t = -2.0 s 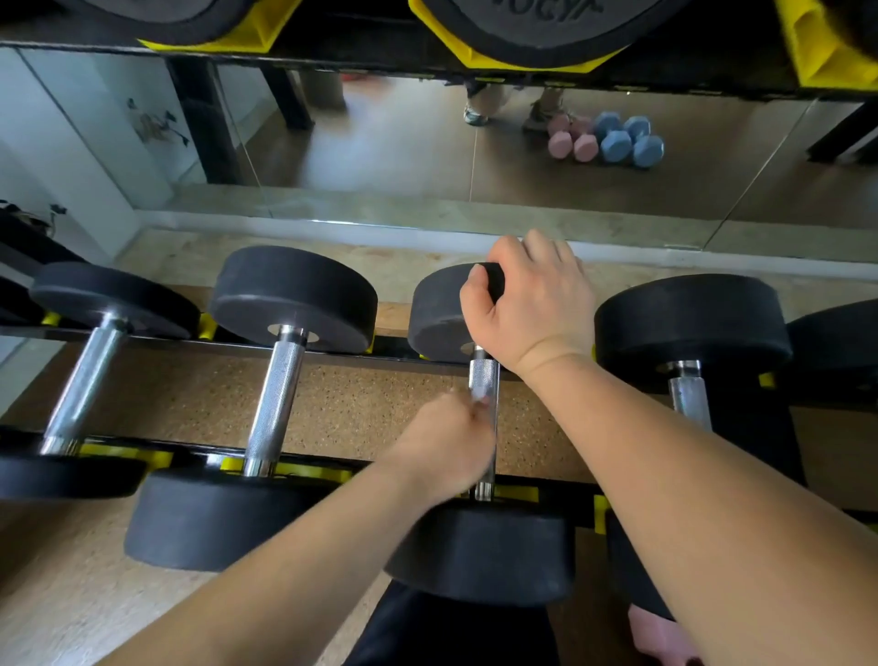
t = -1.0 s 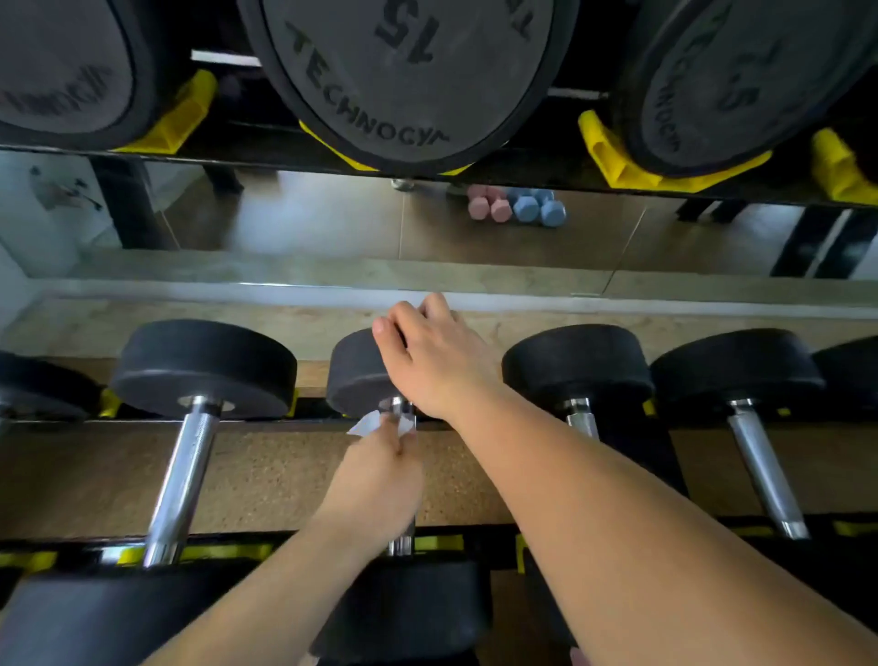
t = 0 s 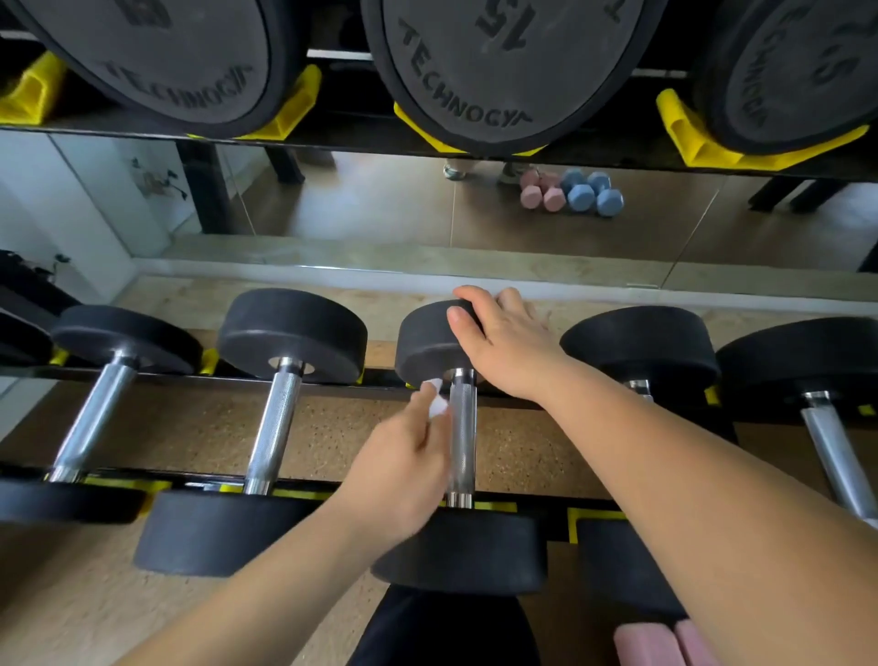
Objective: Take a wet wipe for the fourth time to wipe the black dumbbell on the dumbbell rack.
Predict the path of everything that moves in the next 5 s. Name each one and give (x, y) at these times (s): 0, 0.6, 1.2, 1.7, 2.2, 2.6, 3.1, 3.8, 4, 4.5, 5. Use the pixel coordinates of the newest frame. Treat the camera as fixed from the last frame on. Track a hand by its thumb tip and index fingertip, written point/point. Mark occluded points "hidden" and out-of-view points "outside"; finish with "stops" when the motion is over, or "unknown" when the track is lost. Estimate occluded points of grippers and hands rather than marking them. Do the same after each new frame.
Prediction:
white wet wipe: (436, 400) (479, 398) (464, 356) (459, 402) (435, 413) (461, 410) (464, 413) (469, 399) (466, 399) (455, 409) (455, 439)
left hand: (448, 402)/(434, 370) (468, 378)/(484, 385) (474, 401)/(491, 348) (463, 444)/(484, 411) (418, 368)/(431, 403) (457, 459)/(488, 433) (464, 467)/(492, 443) (478, 455)/(495, 453) (470, 462)/(490, 460) (482, 480)/(480, 482) (461, 496)/(457, 453)
right hand: (456, 307)/(454, 292) (458, 308)/(459, 292) (459, 342)/(453, 295) (469, 299)/(453, 294) (467, 302)/(453, 295) (472, 292)/(454, 293) (468, 296)/(453, 293) (468, 297)/(453, 293) (466, 299)/(451, 294) (472, 331)/(468, 294) (466, 444)/(437, 417)

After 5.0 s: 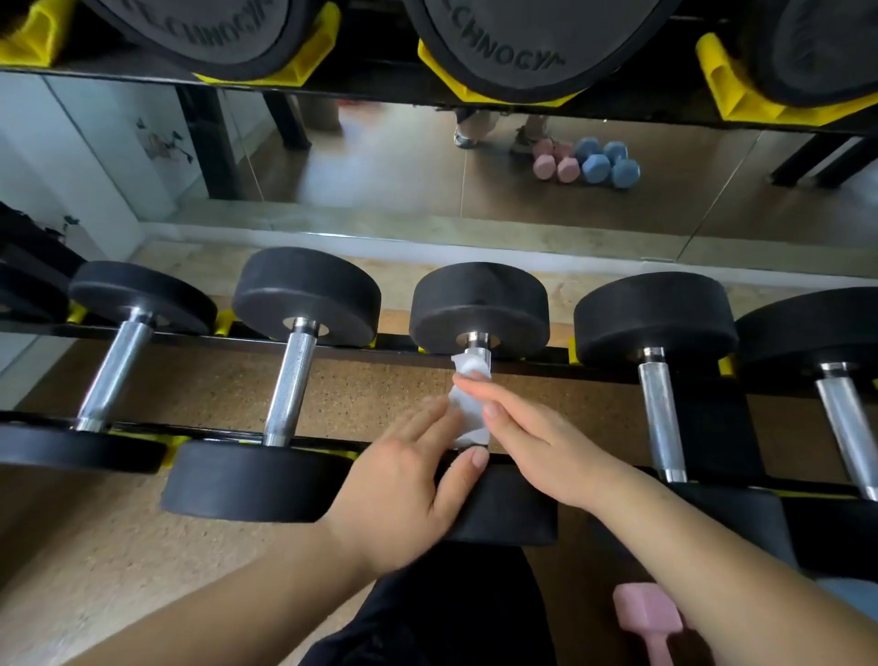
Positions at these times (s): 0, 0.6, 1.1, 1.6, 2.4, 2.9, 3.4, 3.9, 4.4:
white wet wipe: (471, 398) (463, 386) (469, 381) (459, 374) (475, 416) (474, 376) (474, 375) (474, 396) (474, 406)
left hand: (477, 452)/(472, 413) (470, 449)/(452, 403) (459, 451)/(451, 414) (448, 447)/(443, 411) (469, 460)/(425, 420) (459, 463)/(446, 439) (459, 463)/(449, 437) (460, 463)/(449, 441) (460, 466)/(449, 444)
right hand: (481, 403)/(452, 378) (471, 408)/(462, 356) (491, 399)/(489, 378) (459, 413)/(438, 402) (502, 441)/(452, 410) (451, 412)/(456, 410) (429, 408)/(459, 417) (449, 403)/(433, 398) (485, 383)/(452, 375)

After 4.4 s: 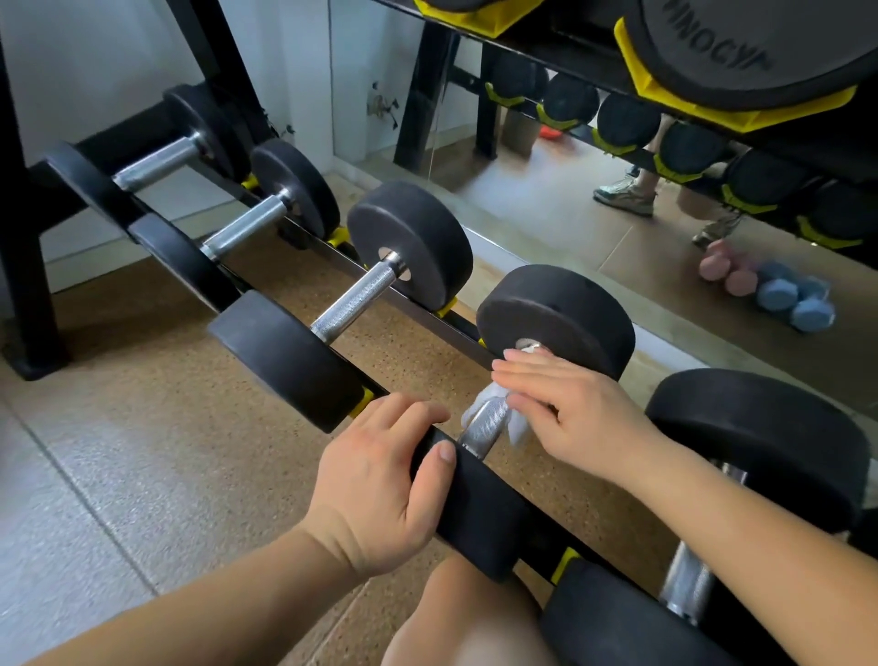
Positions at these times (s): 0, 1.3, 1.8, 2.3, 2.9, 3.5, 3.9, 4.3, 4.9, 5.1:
white wet wipe: (497, 409) (485, 417) (477, 421) (482, 425) (479, 417) (475, 410) (479, 409) (484, 409) (493, 407) (479, 359)
left hand: (444, 435)/(449, 418) (443, 431)/(451, 418) (443, 434)/(450, 420) (445, 436)/(449, 421) (444, 435)/(454, 422) (443, 434)/(449, 420) (444, 432)/(451, 421) (445, 434)/(455, 425) (462, 433)/(460, 432) (514, 399)/(493, 383)
right hand: (519, 393)/(492, 368) (494, 439)/(470, 394) (483, 413)/(463, 397) (513, 428)/(507, 437) (439, 414)/(479, 433) (488, 410)/(481, 394) (462, 397)/(475, 409) (431, 397)/(481, 408) (484, 303)/(473, 362) (467, 330)/(480, 331)

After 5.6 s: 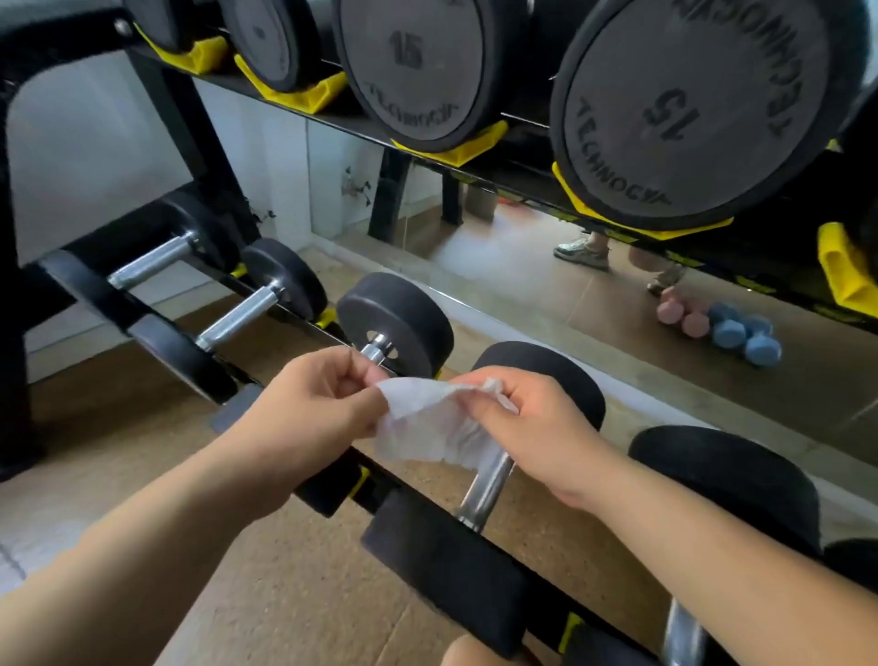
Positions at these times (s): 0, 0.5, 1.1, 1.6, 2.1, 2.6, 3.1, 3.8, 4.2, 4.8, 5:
white wet wipe: (434, 422) (349, 384) (348, 366) (347, 353) (340, 362) (332, 371) (323, 380) hidden hidden (343, 386) (351, 377)
left hand: (382, 403)/(387, 401) (291, 318)/(286, 352) (310, 364)/(316, 376) (296, 362)/(302, 382) (276, 370)/(298, 371) (276, 372)/(286, 371) (284, 386)/(276, 363) (286, 390)/(283, 377) stops
right hand: (462, 384)/(441, 387) (378, 364)/(378, 369) (308, 394)/(341, 408) (321, 393)/(347, 400) (315, 386)/(344, 394) (310, 397)/(346, 404) (326, 365)/(314, 372) (303, 389)/(327, 396) (315, 394)/(340, 402) (308, 386)/(358, 384) (301, 378)/(354, 392)

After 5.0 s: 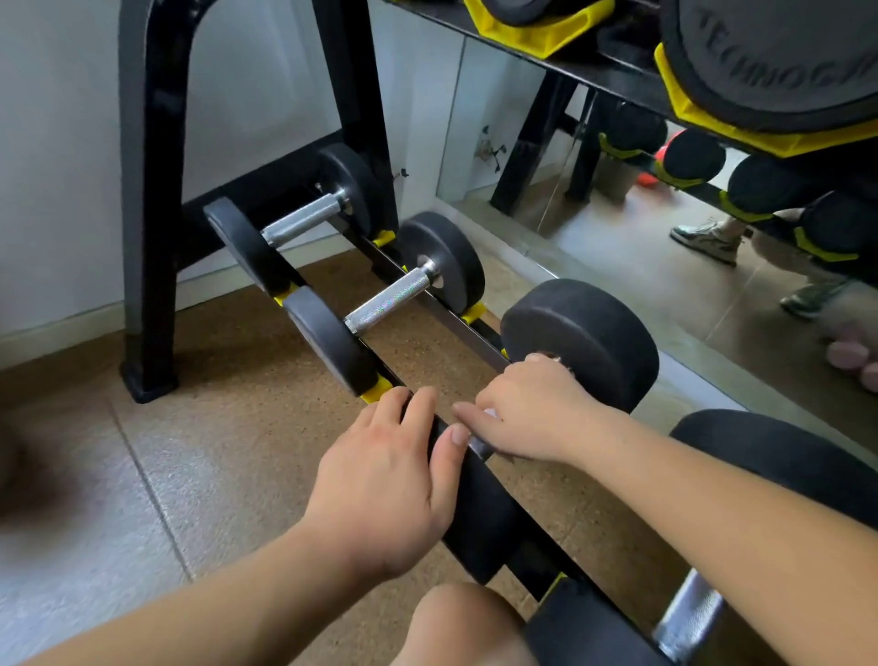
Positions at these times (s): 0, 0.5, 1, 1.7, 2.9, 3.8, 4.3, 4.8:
white wet wipe: (508, 406) (536, 384) (517, 366) (526, 372) (524, 382) (546, 393) (560, 400) (535, 392)
right hand: (452, 397)/(504, 420) (501, 437)/(508, 378) (466, 407)/(479, 416) (489, 439)/(493, 402) (513, 438)/(524, 374) (446, 406)/(498, 423) (539, 434)/(535, 398) (514, 407)/(494, 369)

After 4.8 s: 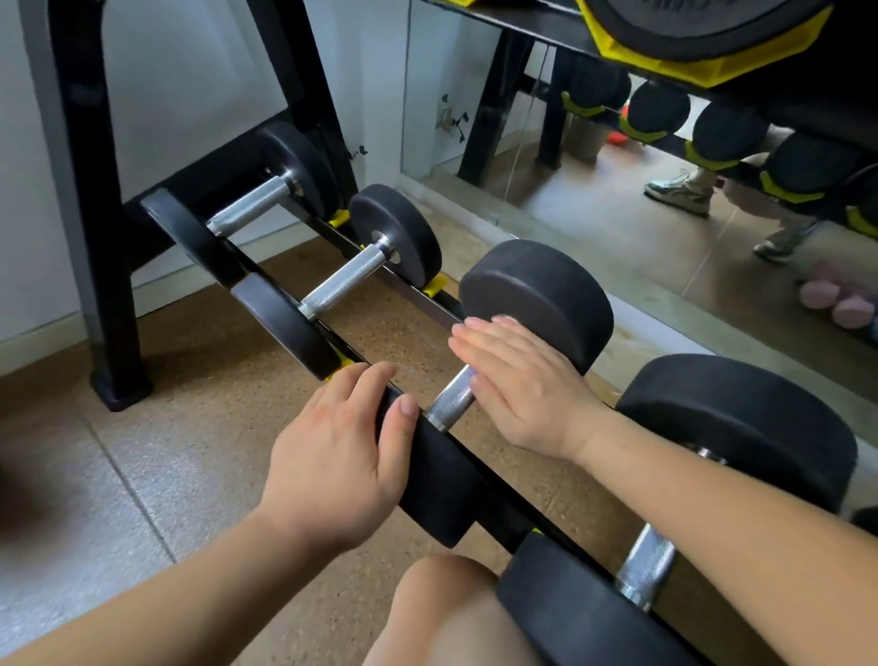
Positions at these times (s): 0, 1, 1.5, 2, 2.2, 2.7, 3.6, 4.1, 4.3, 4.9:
white wet wipe: (486, 356) (414, 340) (407, 350) (357, 309) (336, 274) (344, 279) (341, 320) (374, 268) (374, 287) (355, 266)
left hand: (408, 396)/(400, 370) (389, 279)/(397, 273) (403, 299)/(400, 281) (312, 243)/(320, 244) (284, 203)/(291, 208) (315, 242)/(319, 248) (382, 269)/(404, 268) (362, 294)/(368, 270) (382, 265)/(384, 269) (349, 232)/(331, 237)
right hand: (474, 374)/(453, 339) (430, 288)/(404, 205) (427, 302)/(384, 219) (372, 277)/(355, 268) (377, 255)/(356, 247) (355, 243)/(373, 244) (361, 193)/(391, 189) (379, 206)/(398, 176) (395, 238)/(424, 201) (387, 226)/(416, 200)

